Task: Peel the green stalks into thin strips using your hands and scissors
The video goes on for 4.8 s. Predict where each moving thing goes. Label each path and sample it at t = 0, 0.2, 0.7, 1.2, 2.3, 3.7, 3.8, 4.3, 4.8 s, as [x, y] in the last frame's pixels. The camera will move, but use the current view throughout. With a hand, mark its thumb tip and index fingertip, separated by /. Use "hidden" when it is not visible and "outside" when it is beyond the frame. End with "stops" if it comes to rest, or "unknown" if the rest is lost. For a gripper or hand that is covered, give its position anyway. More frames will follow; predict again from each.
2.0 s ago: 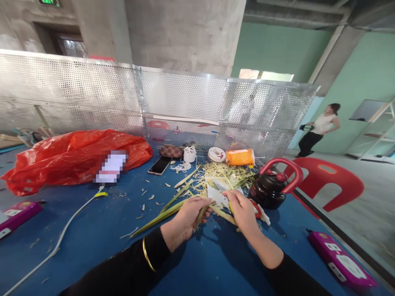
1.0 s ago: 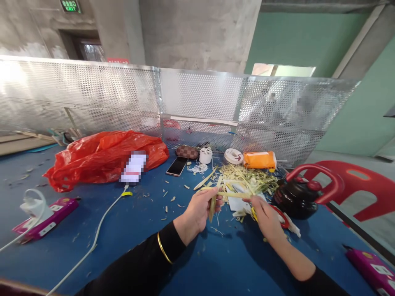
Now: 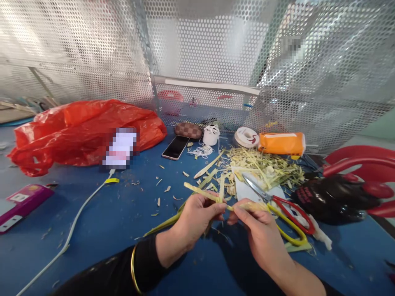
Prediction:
knotted pale leaf strips: [222, 202] [221, 203] [229, 214] [228, 220] [225, 205] [225, 208] [224, 207] [214, 197] [232, 212]
left hand: [231, 204]/[227, 207] [227, 201]/[225, 205] [236, 218]/[234, 216] [237, 219]/[235, 226] [234, 210]/[239, 206] [230, 205]/[226, 205] [228, 203]/[225, 204] [220, 194]/[218, 193] [242, 223]/[243, 214]
right hand: [234, 205]/[233, 219] [234, 209]/[233, 222] [236, 200]/[233, 211] [233, 207]/[234, 216] [225, 216]/[222, 223] [232, 214]/[237, 228] [231, 213]/[236, 227] [244, 196]/[246, 208] [236, 205]/[234, 206]

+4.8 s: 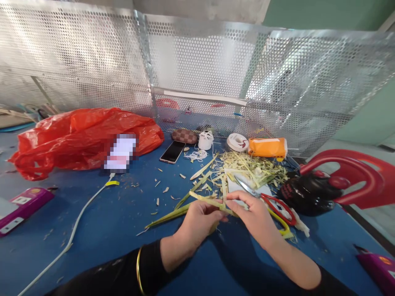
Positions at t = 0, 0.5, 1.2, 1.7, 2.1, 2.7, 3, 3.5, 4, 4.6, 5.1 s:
knotted pale leaf strips: [224, 206] [226, 216] [243, 201] [229, 213] [225, 211] [219, 204] [219, 203] [217, 202] [220, 208] [218, 208] [221, 206]
left hand: [232, 214]/[233, 208] [235, 216]/[231, 219] [195, 185]/[195, 175] [231, 223]/[234, 224] [224, 215]/[227, 224] [219, 204]/[226, 204] [229, 206]/[226, 210] [224, 200]/[222, 207] [228, 209]/[223, 214] [225, 206]/[224, 210] [223, 202]/[224, 204]
right hand: [228, 200]/[226, 202] [230, 199]/[228, 203] [251, 193]/[244, 194] [239, 212]/[233, 211] [237, 215]/[233, 215] [229, 221]/[219, 218] [229, 225]/[217, 216] [229, 221]/[218, 213] [220, 238]/[209, 231] [222, 224]/[212, 223] [229, 203]/[231, 209]

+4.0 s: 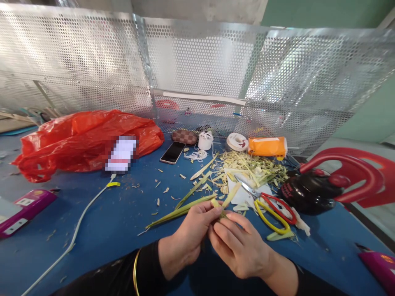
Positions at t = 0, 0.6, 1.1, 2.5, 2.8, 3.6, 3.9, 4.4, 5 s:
knotted pale leaf strips: [219, 207] [217, 208] [220, 205] [221, 204] [223, 202] [219, 199] [222, 203] [221, 202] [222, 207]
left hand: [227, 208]/[223, 213] [225, 206]/[224, 209] [223, 202]/[224, 203] [226, 211]/[226, 216] [228, 208]/[228, 213] [222, 200]/[220, 205] [226, 208]/[224, 214] [221, 207]/[222, 213] [218, 214]/[218, 225]
right hand: [220, 237]/[209, 230] [221, 223]/[212, 222] [228, 203]/[231, 209] [230, 204]/[229, 208] [230, 202]/[231, 208] [238, 209]/[231, 200] [236, 199]/[233, 203] [232, 206]/[241, 217] [229, 208]/[233, 219]

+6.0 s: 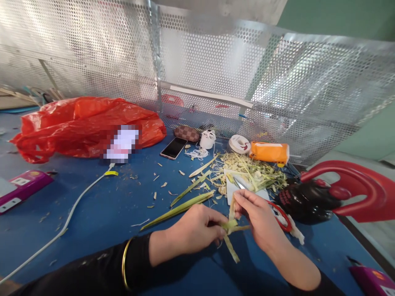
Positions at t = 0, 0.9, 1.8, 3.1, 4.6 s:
knotted pale leaf strips: [230, 226] [225, 224] [220, 210] [210, 205] [221, 211]
left hand: [221, 235]/[226, 243] [234, 235]/[224, 239] [228, 218]/[223, 223] [220, 201]/[216, 203] [226, 216]/[218, 223]
right hand: [234, 192]/[236, 204] [227, 196]/[227, 205] [225, 199]/[229, 211] [214, 253]/[204, 247] [224, 205]/[224, 213]

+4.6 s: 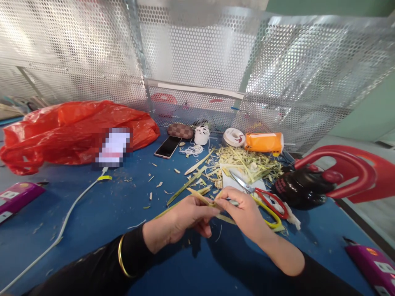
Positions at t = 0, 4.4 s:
red plastic bag: [79, 133] [80, 141]
left hand: [220, 210]/[214, 218] [87, 131]/[84, 126]

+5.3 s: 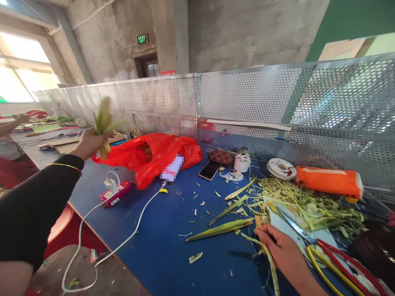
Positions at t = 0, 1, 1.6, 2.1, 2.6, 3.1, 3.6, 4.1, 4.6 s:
knotted pale leaf strips: [260, 238] [282, 232] [279, 235] [273, 237] [275, 245] [277, 251] [263, 227] [264, 225] [264, 217]
bunch of green stalks: [103, 129] [228, 188] stops
left hand: [110, 128]/[108, 135] [273, 208]/[263, 216] [285, 236]/[272, 228] [284, 237]/[282, 253] [287, 247]/[283, 259] [291, 261]/[286, 269] [276, 225]/[272, 235] [275, 229]/[266, 234] [274, 227]/[274, 224]
right hand: [256, 230]/[263, 242] [279, 217]/[285, 233] [283, 219]/[289, 237] [276, 224]/[287, 243] [275, 227]/[290, 247] [275, 228]/[288, 248] [270, 235]/[280, 252] [275, 235]/[293, 261] [275, 235]/[277, 241]

